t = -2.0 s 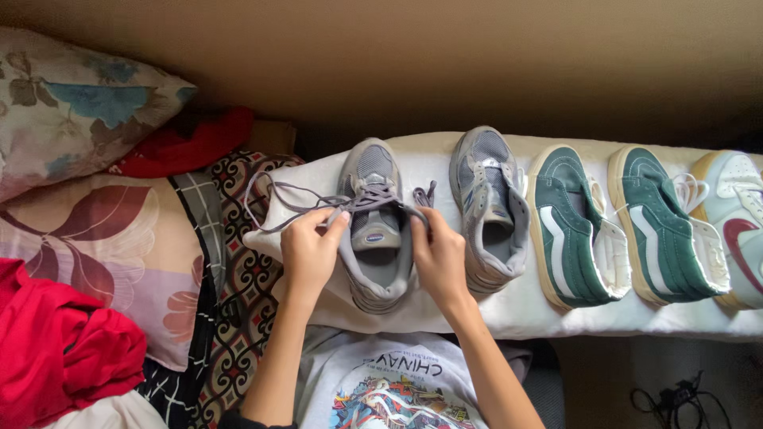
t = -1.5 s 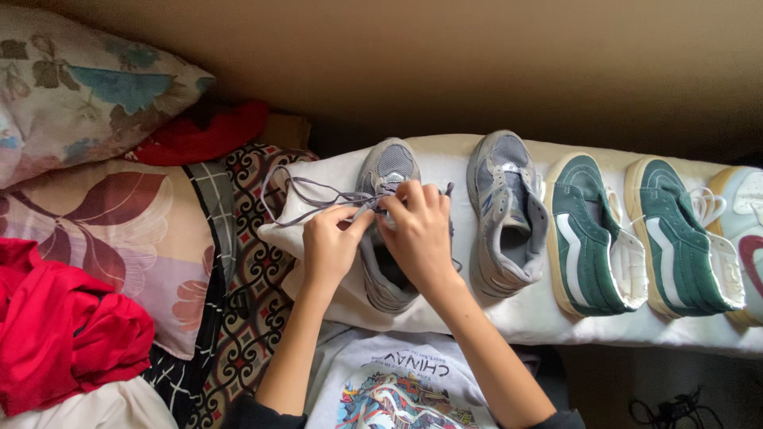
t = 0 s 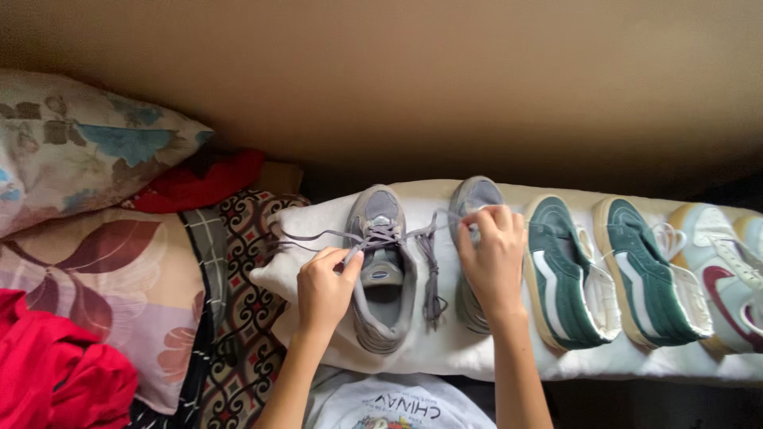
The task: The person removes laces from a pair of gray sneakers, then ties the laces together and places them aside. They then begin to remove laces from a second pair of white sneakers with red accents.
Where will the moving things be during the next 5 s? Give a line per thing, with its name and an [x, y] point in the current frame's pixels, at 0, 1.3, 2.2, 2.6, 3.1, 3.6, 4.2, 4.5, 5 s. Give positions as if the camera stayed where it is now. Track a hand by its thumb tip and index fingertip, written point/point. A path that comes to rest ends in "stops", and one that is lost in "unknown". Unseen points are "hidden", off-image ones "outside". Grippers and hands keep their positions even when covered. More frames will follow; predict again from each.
gray shoelace: [387, 237] [369, 235] [338, 236] [373, 234] [375, 232] [375, 232] [375, 232] [387, 226] [404, 234]
left hand: [359, 253]/[352, 251] [359, 252]/[356, 250] [358, 250]/[354, 249] [357, 251]/[352, 254] [356, 252]/[352, 253] [359, 263]/[340, 231] [357, 253]/[350, 227] [376, 247]/[369, 220] [400, 242]/[397, 228]
right hand: [461, 225]/[465, 220] [399, 238]/[402, 233] [366, 251]/[366, 242] [444, 228]/[450, 225] [398, 250]/[393, 241] [380, 269]/[399, 220] [422, 249]/[415, 241] [405, 251]/[416, 241] [416, 240]/[411, 252]

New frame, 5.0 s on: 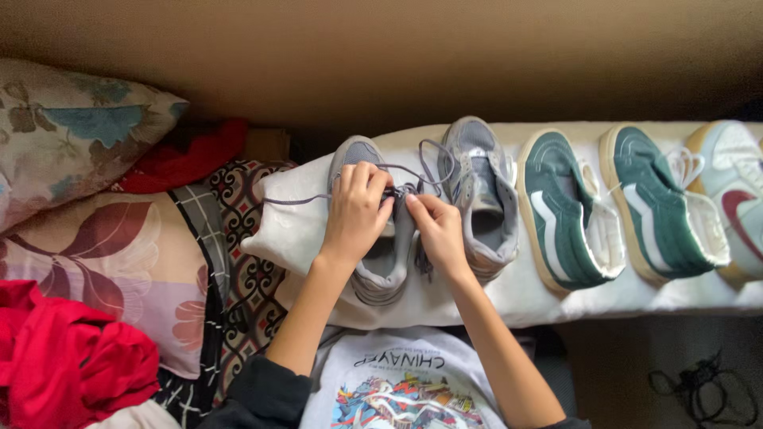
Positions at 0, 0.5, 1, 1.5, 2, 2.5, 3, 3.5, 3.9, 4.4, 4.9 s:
gray shoelace: [396, 189] [401, 189] [360, 189] [385, 189] [349, 196] [362, 195] [365, 195] [357, 197] [302, 195] [346, 197] [286, 195]
left hand: [393, 199]/[389, 184] [390, 190]/[386, 186] [314, 184]/[308, 183] [386, 202]/[382, 194] [294, 193]/[287, 195] [342, 204]/[342, 198] [342, 193]/[337, 194] [330, 199]/[323, 188] [384, 200]/[377, 191] [321, 196]/[315, 198] [363, 203]/[358, 200]
right hand: [411, 198]/[407, 212] [413, 199]/[410, 212] [407, 203]/[408, 209] [399, 210]/[407, 220] stops

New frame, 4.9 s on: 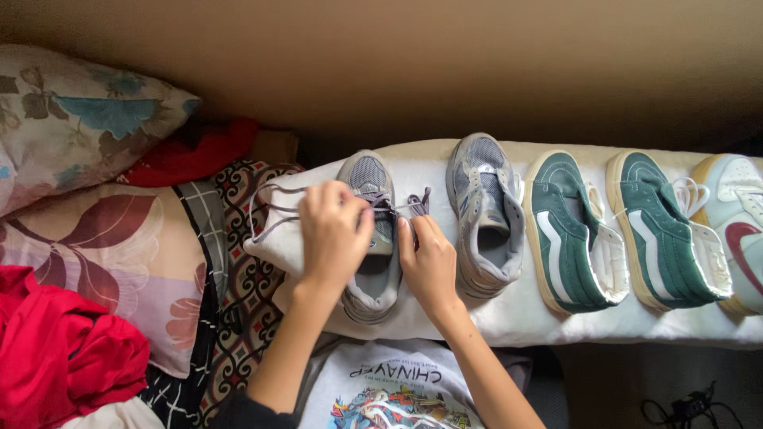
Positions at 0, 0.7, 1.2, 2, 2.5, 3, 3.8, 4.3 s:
gray shoelace: [292, 205] [352, 201] [296, 215] [324, 211] [333, 209] [343, 207] [332, 207] [338, 206]
left hand: [369, 214]/[364, 210] [330, 196]/[330, 195] [370, 220]/[345, 221] [344, 218]/[343, 216] [348, 216]/[345, 221] [346, 217]/[341, 225] [346, 220]/[340, 223] [336, 226]/[336, 241]
right hand: [402, 221]/[410, 235] [403, 223]/[410, 234] [397, 231]/[400, 232] [374, 218]/[365, 203] [380, 205]/[387, 204] [411, 204]/[401, 186] [378, 206]/[381, 201] [391, 208]/[392, 194]

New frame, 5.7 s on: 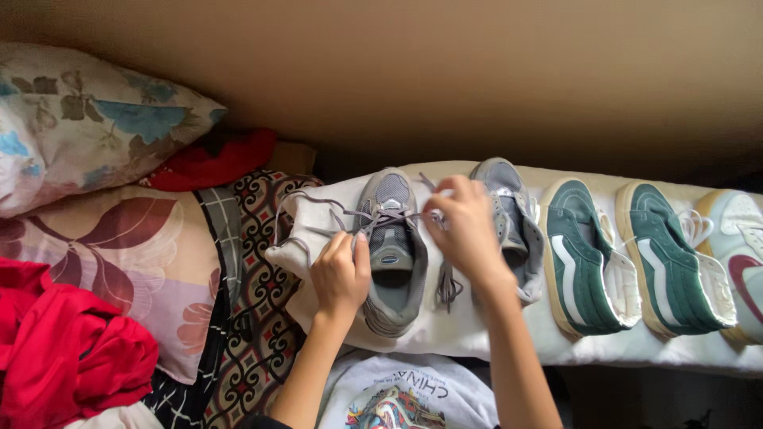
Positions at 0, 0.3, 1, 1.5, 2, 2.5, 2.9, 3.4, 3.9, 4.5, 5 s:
gray shoelace: [376, 216] [391, 218] [380, 218] [378, 218] [388, 218] [408, 221] [395, 211] [382, 213] [403, 211] [353, 214] [342, 219]
left hand: [361, 236]/[359, 249] [362, 234]/[361, 249] [361, 236]/[359, 252] [360, 237]/[358, 251] [360, 239]/[359, 251] [403, 230]/[396, 219] [382, 208]/[372, 210] [352, 205]/[344, 190] [402, 217]/[394, 211] [300, 217]/[291, 210] [402, 222]/[399, 213]
right hand: [426, 219]/[429, 214] [460, 218]/[459, 201] [434, 226]/[435, 218] [429, 204]/[434, 188] [425, 223]/[419, 231] [414, 235]/[421, 236] stops

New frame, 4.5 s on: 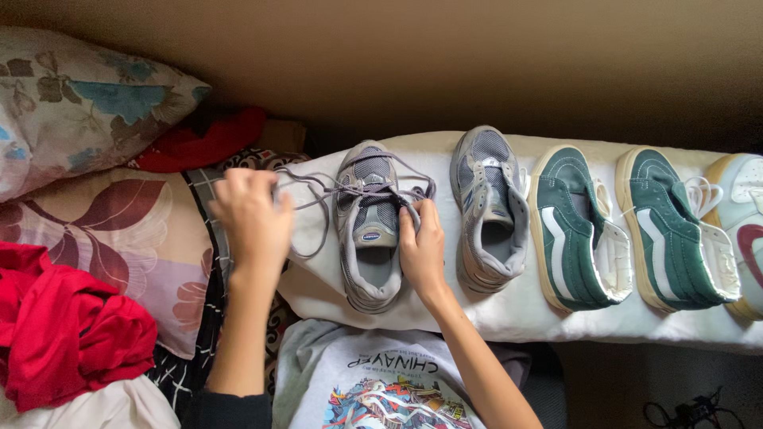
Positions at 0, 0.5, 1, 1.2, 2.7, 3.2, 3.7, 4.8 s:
gray shoelace: [340, 189] [328, 195] [339, 189] [338, 188] [311, 194] [355, 187] [341, 190] [311, 189]
left hand: [284, 192]/[275, 184] [390, 198]/[387, 189] [298, 192]/[295, 195] [290, 188]/[285, 184] [393, 197]/[386, 185] [341, 192]/[331, 189] [325, 179]/[307, 192] [346, 198]/[342, 200]
right hand: [405, 210]/[411, 215] [407, 209]/[412, 213] [409, 210]/[413, 214] [409, 209]/[414, 214] [407, 208]/[412, 211] [406, 208]/[410, 211] [407, 210]/[413, 215] [362, 209]/[362, 197]

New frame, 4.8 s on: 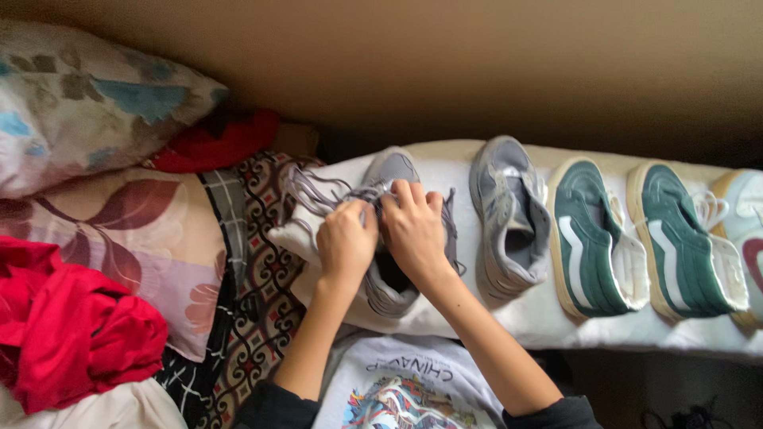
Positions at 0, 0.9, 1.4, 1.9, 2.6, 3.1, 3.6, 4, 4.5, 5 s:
gray shoelace: [336, 194] [359, 195] [334, 195] [372, 196] [351, 200] [408, 195] [370, 191] [389, 195] [381, 193] [412, 189]
left hand: [370, 204]/[365, 205] [370, 207]/[366, 211] [371, 207]/[366, 211] [371, 207]/[367, 212] [372, 209]/[368, 210] [371, 208]/[367, 212] [368, 205]/[365, 207] [368, 207]/[364, 211] [371, 209]/[336, 176] [369, 207]/[350, 183]
right hand: [386, 216]/[387, 204] [440, 201]/[447, 194] [386, 211]/[387, 197] [454, 192]/[460, 186] [390, 206]/[394, 203] [494, 192]/[503, 182] [405, 197]/[409, 189] [453, 197]/[456, 187] [416, 207]/[418, 201] [460, 186]/[471, 172]

